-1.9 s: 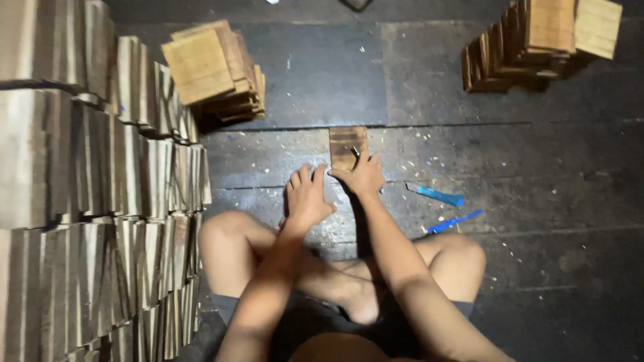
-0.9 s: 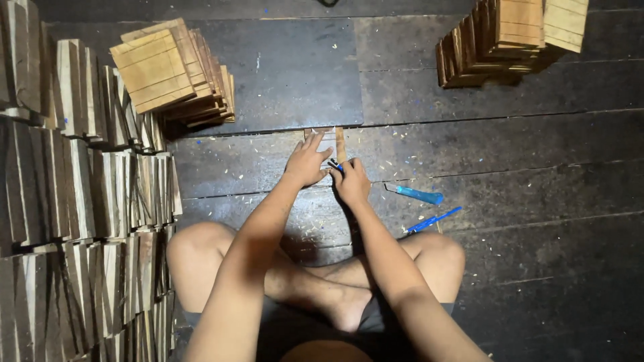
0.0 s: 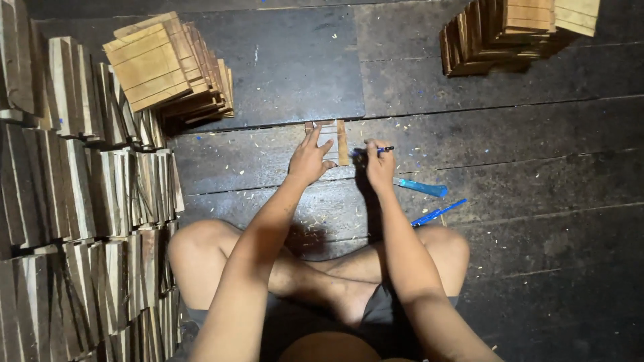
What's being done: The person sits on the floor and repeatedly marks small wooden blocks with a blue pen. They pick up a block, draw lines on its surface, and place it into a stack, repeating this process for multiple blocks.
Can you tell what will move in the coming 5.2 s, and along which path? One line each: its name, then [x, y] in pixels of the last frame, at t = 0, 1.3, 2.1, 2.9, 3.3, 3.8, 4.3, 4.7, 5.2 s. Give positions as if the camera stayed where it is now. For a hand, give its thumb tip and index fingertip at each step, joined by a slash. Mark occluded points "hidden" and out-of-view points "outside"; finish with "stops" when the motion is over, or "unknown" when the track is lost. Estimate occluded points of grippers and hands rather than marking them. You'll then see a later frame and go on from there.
blue pen: [378, 150] [352, 142] [355, 162] [368, 175] [331, 135] [318, 143] [319, 131] [316, 110] [370, 174]
left hand: [334, 166]/[332, 143] [328, 156]/[330, 143] [332, 156]/[331, 142] [332, 156]/[331, 140] [355, 176]/[352, 174] [354, 181]/[349, 169] [361, 184]/[350, 168] [357, 186]/[350, 171] [326, 150]/[313, 136]
right hand: [371, 141]/[367, 142] [348, 141]/[354, 146] [349, 158]/[355, 163] [360, 169]/[369, 173] [323, 146]/[328, 138] [312, 154]/[316, 147] [312, 146]/[319, 140] [311, 116]/[312, 111] [361, 169]/[366, 168]

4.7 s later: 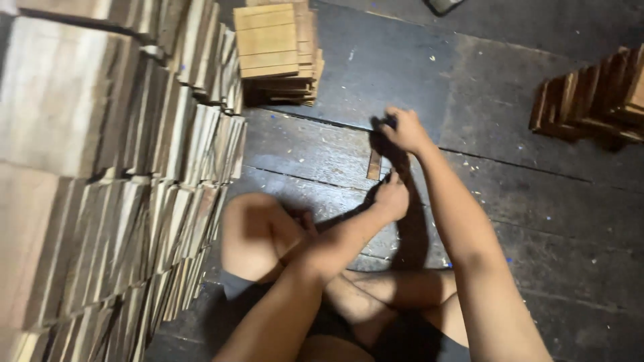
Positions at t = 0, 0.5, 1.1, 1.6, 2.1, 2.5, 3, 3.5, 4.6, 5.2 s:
thin grey tracing template: [388, 163] [387, 159] [386, 155] [388, 155] [386, 157] [386, 155] [383, 157] [384, 154] stops
blue pen: [389, 122] [423, 200] [393, 192] [391, 193] [392, 192] [392, 192] [403, 146] [402, 132] [401, 120] [409, 112]
left hand: [402, 206]/[399, 190] [384, 162]/[376, 145] [384, 165]/[364, 141] [385, 165]/[365, 140] [385, 166]/[367, 142] [385, 165]/[367, 141] stops
right hand: [383, 126]/[385, 121] [416, 192]/[421, 194] [389, 185]/[394, 192] [387, 187]/[394, 194] [389, 184]/[391, 193] [387, 185]/[391, 192] [397, 143]/[402, 145] [391, 132]/[397, 133] [388, 124]/[393, 124] [401, 121]/[402, 120]

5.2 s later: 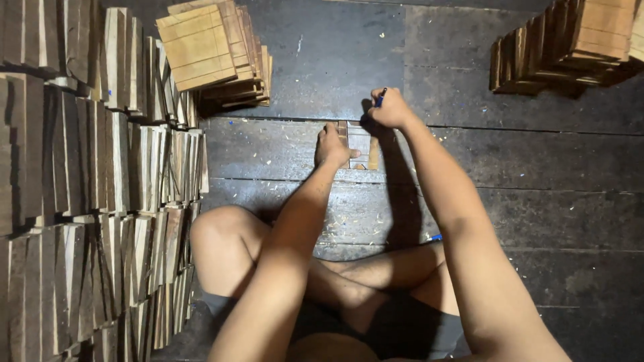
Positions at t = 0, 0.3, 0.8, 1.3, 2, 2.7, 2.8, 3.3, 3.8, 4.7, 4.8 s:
small wooden block: [358, 145] [358, 144] [363, 148] [351, 128] [213, 23] [215, 33] stops
small wooden block: [605, 28] [605, 28] [605, 28] [605, 28] [605, 28] [629, 24] [633, 26] [368, 157] [367, 148] stops
thin grey tracing template: [359, 145] [359, 143] [407, 158] [425, 169] [427, 168] [431, 171] [431, 171] [431, 171] [429, 165] [366, 145] [366, 145]
blue pen: [379, 99] [399, 125] [406, 164] [420, 171] [421, 172] [641, 34] outside [374, 163] [437, 164] [368, 156] [369, 155]
left hand: [360, 156]/[338, 133] [360, 153]/[345, 132] [375, 148]/[343, 123] [376, 143]/[338, 111] [260, 39]/[188, 3] [406, 206]/[406, 178] [395, 211]/[392, 183] [348, 163]/[344, 145] [359, 171]/[359, 152] stops
right hand: [372, 110]/[374, 108] [391, 123]/[392, 119] [399, 172]/[407, 154] [405, 184]/[425, 172] [405, 182]/[425, 170] [586, 44]/outside [599, 42]/outside [347, 178]/[376, 163] [417, 175]/[439, 169] [361, 163]/[373, 154] [362, 161]/[373, 152]

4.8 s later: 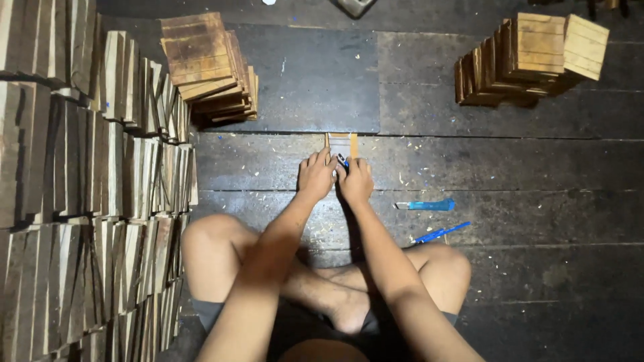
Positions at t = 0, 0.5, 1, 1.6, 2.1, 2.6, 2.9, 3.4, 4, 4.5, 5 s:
blue pen: [344, 162] [348, 167] [394, 159] [365, 150] [373, 182] [367, 171] [386, 182] [335, 149] [335, 116] [336, 122] [331, 158]
left hand: [334, 178]/[336, 159] [343, 178]/[340, 157] [344, 175]/[339, 158] [343, 173]/[342, 158] [343, 174]/[340, 158] [343, 176]/[341, 159] [348, 180]/[343, 159] [364, 191]/[360, 190] [362, 203]/[351, 169] [367, 204]/[354, 170] [372, 199]/[362, 185]
right hand: [338, 168]/[348, 159] [343, 177]/[350, 160] [388, 151]/[380, 151] [358, 144]/[363, 149] [367, 177]/[373, 182] [357, 164]/[363, 170] [378, 183]/[383, 183] [331, 161]/[331, 154] [328, 125]/[332, 122] [330, 130]/[334, 128] [323, 167]/[329, 161]

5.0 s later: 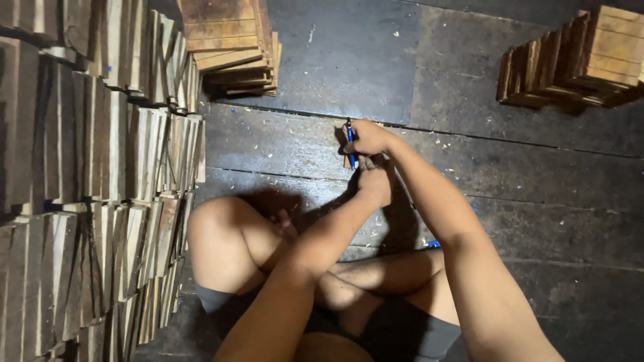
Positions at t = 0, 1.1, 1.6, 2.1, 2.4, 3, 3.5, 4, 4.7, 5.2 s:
blue pen: [350, 143] [384, 186] [368, 183] [371, 187] [370, 183] [391, 143] [377, 115] [376, 98] [374, 114] [351, 106]
left hand: [388, 192]/[380, 175] [365, 150]/[343, 133] [364, 153]/[341, 131] [362, 157]/[342, 137] [364, 153]/[343, 131] [360, 152]/[343, 127] [362, 151]/[342, 126] [358, 149]/[339, 124] stops
right hand: [341, 151]/[348, 145] [376, 179]/[383, 183] [364, 174]/[370, 185] [365, 178]/[373, 189] [367, 175]/[370, 185] [385, 139]/[391, 145] [367, 113]/[373, 114] [369, 107]/[371, 105] [363, 112]/[368, 115] [358, 115]/[349, 104]

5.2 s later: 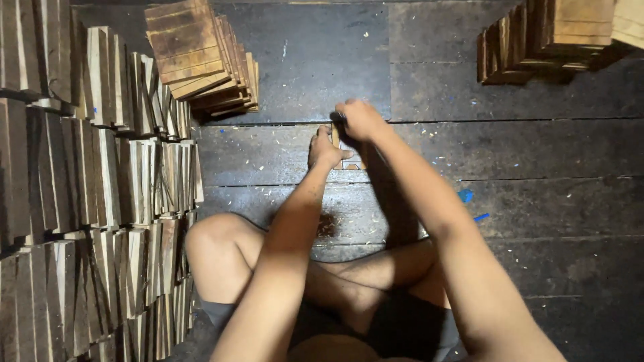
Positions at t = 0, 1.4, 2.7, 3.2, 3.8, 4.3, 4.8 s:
small wooden block: [349, 146] [303, 118] [185, 52] stops
small wooden block: [583, 19] [583, 19] [611, 12] [421, 142] [361, 155] stops
thin grey tracing template: [350, 148] [386, 198] [386, 190] [338, 195] [345, 152] [360, 151] [361, 151]
blue pen: [339, 117] [397, 194] [600, 20] [428, 157] [366, 164] [373, 167] [384, 161]
left hand: [352, 157]/[331, 133] [327, 156]/[287, 128] [405, 201]/[405, 191] [350, 194]/[344, 174] [353, 153]/[343, 137] [352, 179]/[352, 147] [364, 172]/[360, 151]
right hand: [347, 124]/[337, 115] [377, 209]/[396, 182] [558, 30]/[606, 17] [397, 155]/[432, 146] [350, 175]/[371, 152] [365, 171]/[370, 159] [390, 159]/[391, 159]

